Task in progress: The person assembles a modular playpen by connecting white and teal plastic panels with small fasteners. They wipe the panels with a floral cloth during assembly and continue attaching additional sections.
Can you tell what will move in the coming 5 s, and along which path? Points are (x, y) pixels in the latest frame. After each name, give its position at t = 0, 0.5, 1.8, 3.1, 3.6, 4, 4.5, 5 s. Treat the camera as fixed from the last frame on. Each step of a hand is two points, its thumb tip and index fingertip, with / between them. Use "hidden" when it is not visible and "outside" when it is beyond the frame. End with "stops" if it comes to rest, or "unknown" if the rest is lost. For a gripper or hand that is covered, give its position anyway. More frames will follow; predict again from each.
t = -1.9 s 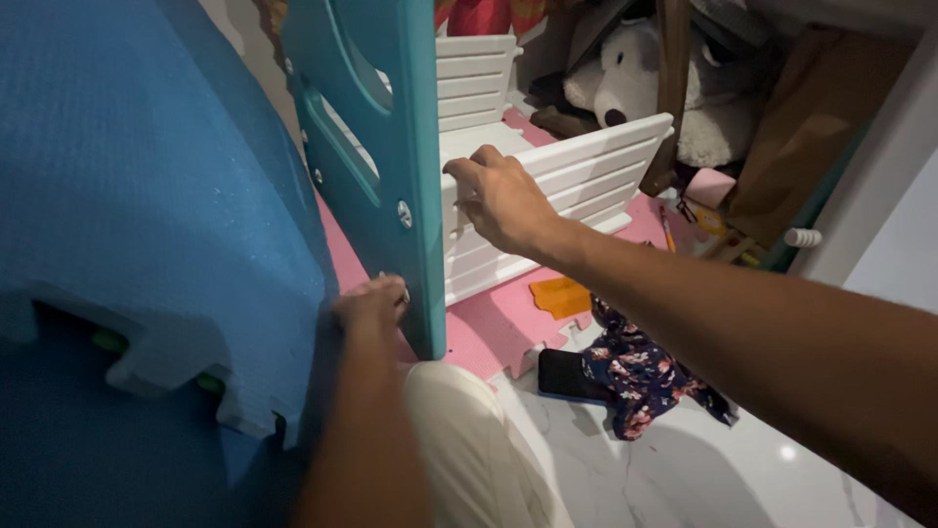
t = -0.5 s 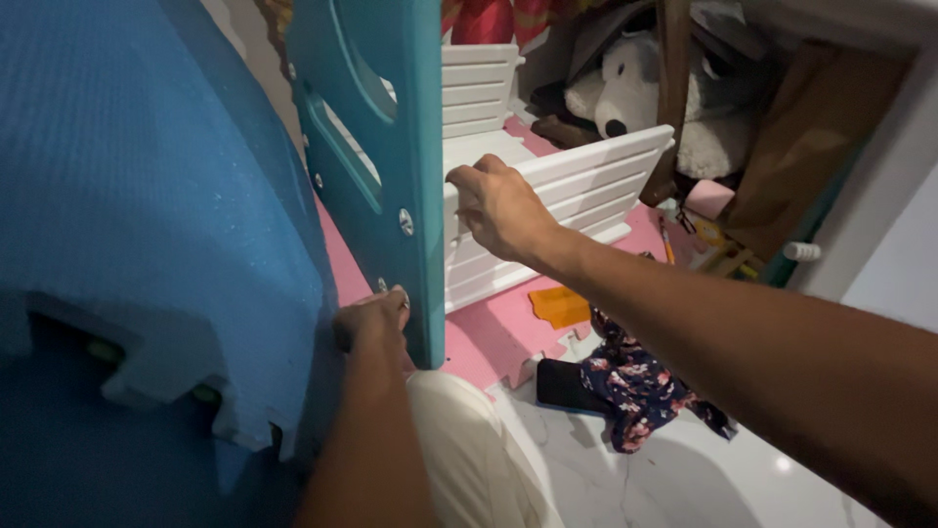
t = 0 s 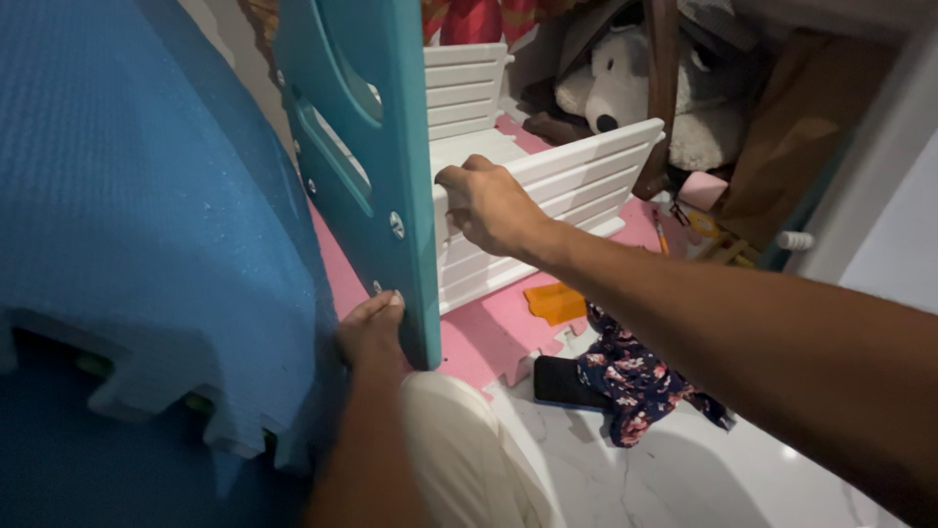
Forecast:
small white plastic fastener: (397, 301) (396, 302) (397, 298) hidden hidden hidden hidden (431, 321)
left hand: (399, 301)/(396, 297) (390, 294)/(394, 303) (390, 304)/(389, 292) (381, 204)/(372, 204) (455, 219)/(379, 229) (458, 216)/(395, 219) (453, 232)/(405, 218) (528, 247)/(481, 184)
right hand: (458, 217)/(440, 181) (452, 225)/(440, 183) (444, 223)/(434, 182) (489, 220)/(484, 178) (481, 236)/(465, 179) (491, 239)/(473, 180) (581, 230)/(566, 188) (687, 211)/(680, 175)

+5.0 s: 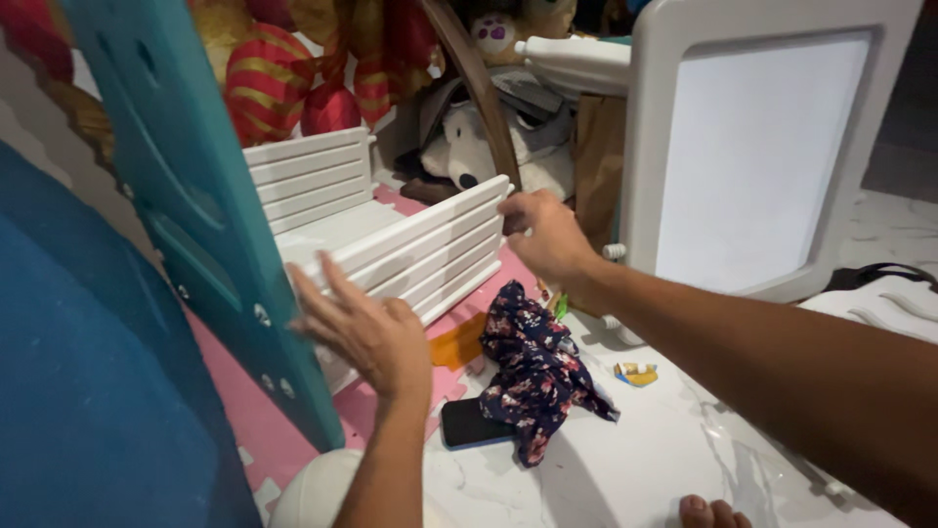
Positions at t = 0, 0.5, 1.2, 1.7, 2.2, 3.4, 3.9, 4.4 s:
left hand: (387, 299)/(325, 254) (560, 260)/(553, 219) (607, 234)/(593, 194) (624, 231)/(601, 190) (640, 194)/(628, 178) (537, 165)/(538, 163) (550, 166)/(563, 165) (673, 180)/(674, 174)
right hand: (515, 237)/(504, 209) (598, 210)/(590, 189) (630, 201)/(632, 187) (613, 192)/(653, 149) (615, 184)/(688, 142) (520, 131)/(512, 112) (546, 128)/(536, 115) (692, 158)/(684, 142)

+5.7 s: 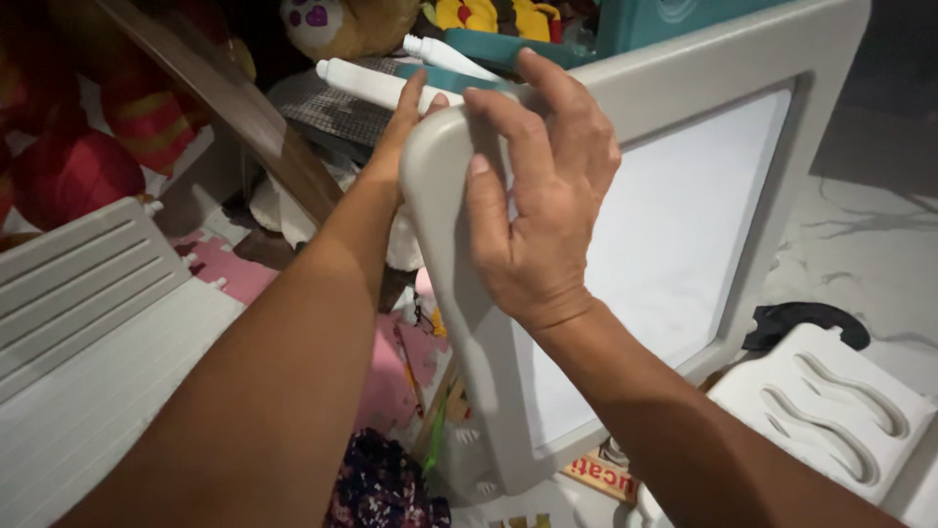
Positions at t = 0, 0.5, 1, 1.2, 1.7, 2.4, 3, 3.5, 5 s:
white panel with wavy slots: (821, 425) (821, 425) (821, 425) (821, 425) (821, 425) (811, 456) (910, 440) (755, 356) outside
left hand: (441, 100)/(428, 75) (387, 189)/(395, 176) (627, 427)/(612, 418) (689, 474)/(681, 463) (660, 505)/(653, 481) (679, 491)/(648, 457) (655, 459)/(632, 410) (294, 471)/(242, 408) unknown
right hand: (483, 167)/(480, 112) (539, 234)/(548, 184) (648, 401)/(655, 361) (724, 454)/(737, 416) (779, 519)/(800, 476) (774, 503)/(787, 459) (766, 482)/(816, 443) (520, 431)/(553, 364) outside

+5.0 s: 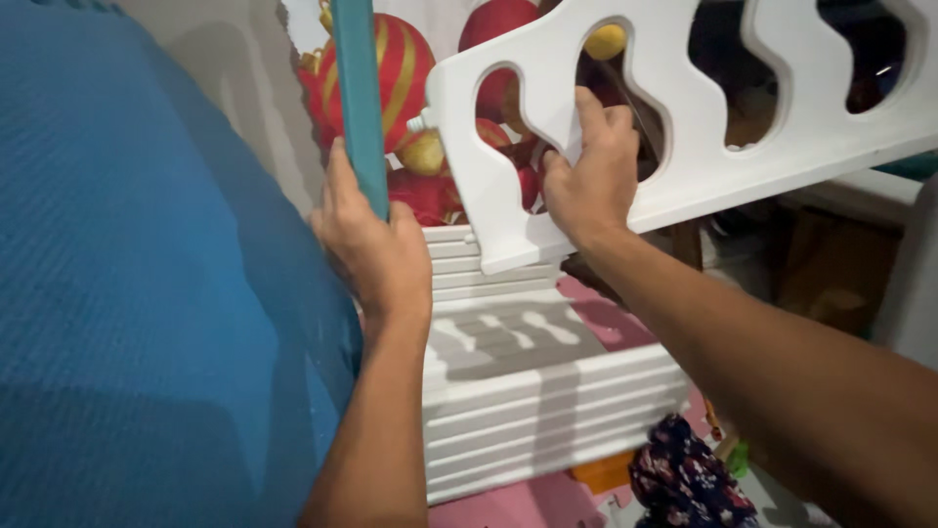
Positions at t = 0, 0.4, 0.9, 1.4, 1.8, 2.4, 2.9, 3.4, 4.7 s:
white panel with wavy slots: (689, 110) (644, 129) (627, 150) (571, 100) (563, 47) (558, 17) (558, 17) (647, 20) (617, 180)
navy floral cloth: (686, 481) (686, 481) (686, 481) (686, 481) hidden hidden hidden hidden outside
left hand: (388, 210)/(338, 144) (340, 184)/(273, 197) (309, 160)/(284, 192) (306, 123)/(282, 124) outside outside outside/(342, 5) outside (531, 215)/(543, 221)
right hand: (554, 158)/(573, 91) (526, 162)/(545, 99) (516, 162)/(540, 102) (457, 124)/(486, 62) (443, 81)/(480, 17) (441, 53)/outside (461, 61)/outside (547, 69)/outside (703, 510)/(696, 509)

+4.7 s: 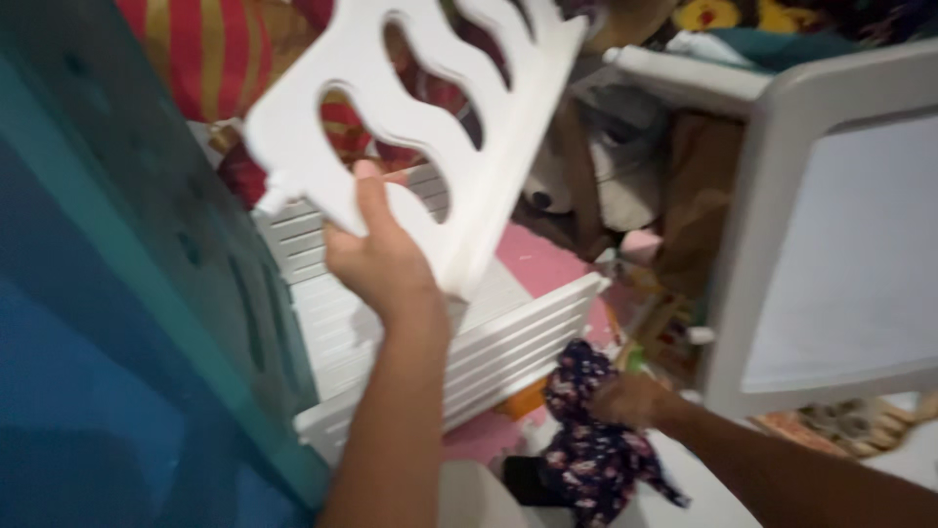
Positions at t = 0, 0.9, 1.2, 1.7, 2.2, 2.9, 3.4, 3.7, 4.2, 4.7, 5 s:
white panel with wavy slots: (425, 125) (432, 127) (339, 168) (390, 70) (382, 71) (430, 150) (535, 156) (577, 174) (575, 156) (569, 140) (563, 174)
navy floral cloth: (601, 433) (621, 246) (415, 239) (403, 257) (388, 264) (564, 309) (680, 429) (676, 404) (668, 406) (667, 389) (668, 376)
left hand: (362, 169)/(384, 173) (370, 182)/(386, 185) (357, 194)/(373, 191) (300, 192)/(317, 180) (277, 206)/(313, 190) (360, 213)/(402, 219) (449, 238)/(484, 236) (466, 250)/(516, 254) (473, 248)/(521, 242) (444, 254)/(512, 250) (443, 312)/(451, 332)
right hand: (606, 413)/(601, 412) (602, 60)/outside outside outside/(175, 21) (113, 56)/outside (572, 63)/(543, 68) (563, 262)/(595, 222) (626, 207)/(646, 201) (593, 320)/(608, 295) (621, 212)/(639, 195) (632, 227)/(649, 204)

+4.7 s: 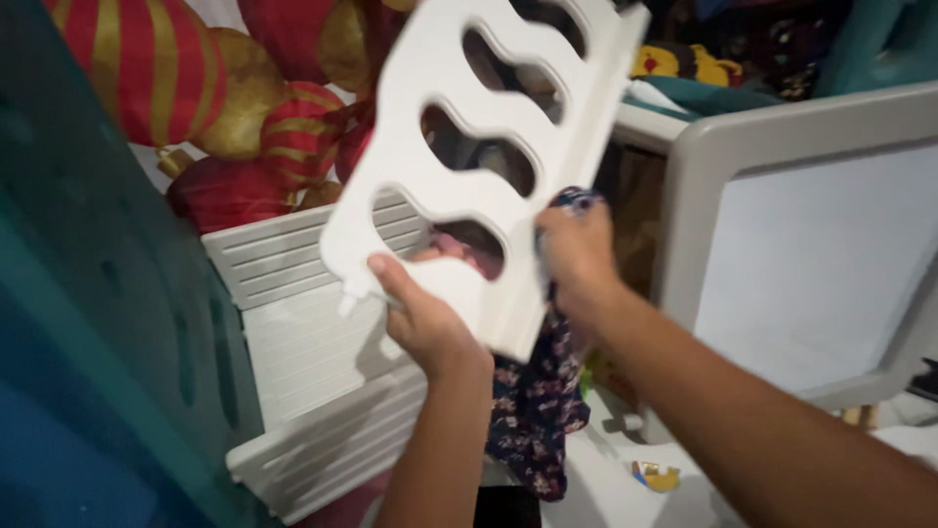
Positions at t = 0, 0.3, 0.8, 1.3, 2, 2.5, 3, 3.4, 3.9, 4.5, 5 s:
white panel with wavy slots: (484, 154) (490, 187) (512, 233) (474, 229) (597, 337) (646, 315) (654, 261) (618, 246) (610, 179) (494, 229) (585, 310)
navy floral cloth: (545, 359) (559, 367) (588, 338) (579, 323) (739, 247) (732, 350) (683, 466) (676, 452) (678, 471) (634, 483) (687, 499)
left hand: (371, 259)/(440, 255) (377, 318)/(390, 340) (458, 206)/(453, 218) (426, 210)/(420, 223) (536, 319)/(527, 316) (579, 297)/(562, 281) (580, 231)/(563, 240) (525, 210)/(517, 211) (685, 262)/(600, 208) (496, 163)/(517, 164) (523, 266)/(590, 265)
right hand: (542, 221)/(559, 206) (555, 235)/(570, 215) (571, 274)/(579, 258) (551, 187)/(593, 139) (810, 78)/outside (879, 97)/(847, 122) (710, 307)/(708, 339) (695, 306)/(682, 285) (683, 317)/(674, 302) (666, 363)/(640, 381) (661, 325)/(616, 321)

